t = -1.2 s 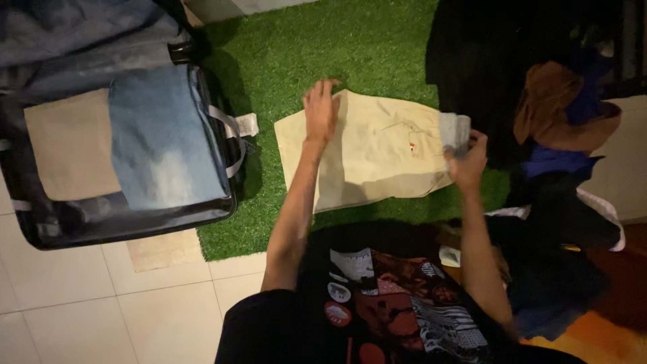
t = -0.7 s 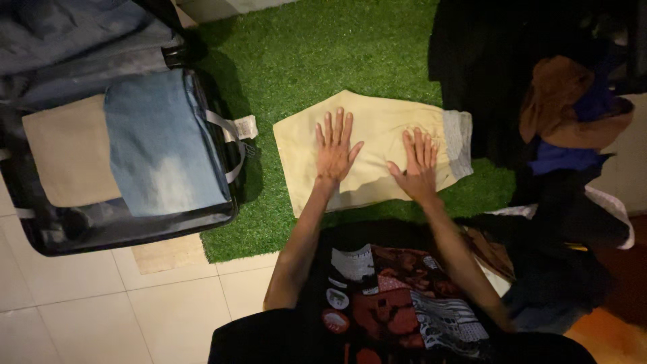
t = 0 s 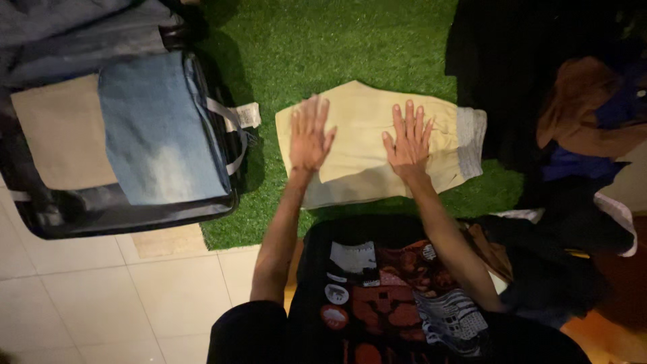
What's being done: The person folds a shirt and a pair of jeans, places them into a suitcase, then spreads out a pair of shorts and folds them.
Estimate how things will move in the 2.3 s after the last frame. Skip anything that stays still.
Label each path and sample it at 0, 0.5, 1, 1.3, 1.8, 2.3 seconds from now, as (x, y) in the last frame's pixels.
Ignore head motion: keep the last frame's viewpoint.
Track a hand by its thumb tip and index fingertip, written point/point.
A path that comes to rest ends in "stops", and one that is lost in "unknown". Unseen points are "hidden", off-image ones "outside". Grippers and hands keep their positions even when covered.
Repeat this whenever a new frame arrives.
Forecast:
left hand: (337, 127)/(326, 100) (369, 159)/(363, 131) (335, 163)/(322, 136) (366, 174)/(357, 148) (339, 183)/(323, 157) (370, 169)/(362, 142)
right hand: (384, 134)/(396, 107) (371, 160)/(373, 135) (421, 168)/(436, 145) (400, 170)/(407, 145) (410, 174)/(419, 149) (394, 164)/(406, 138)

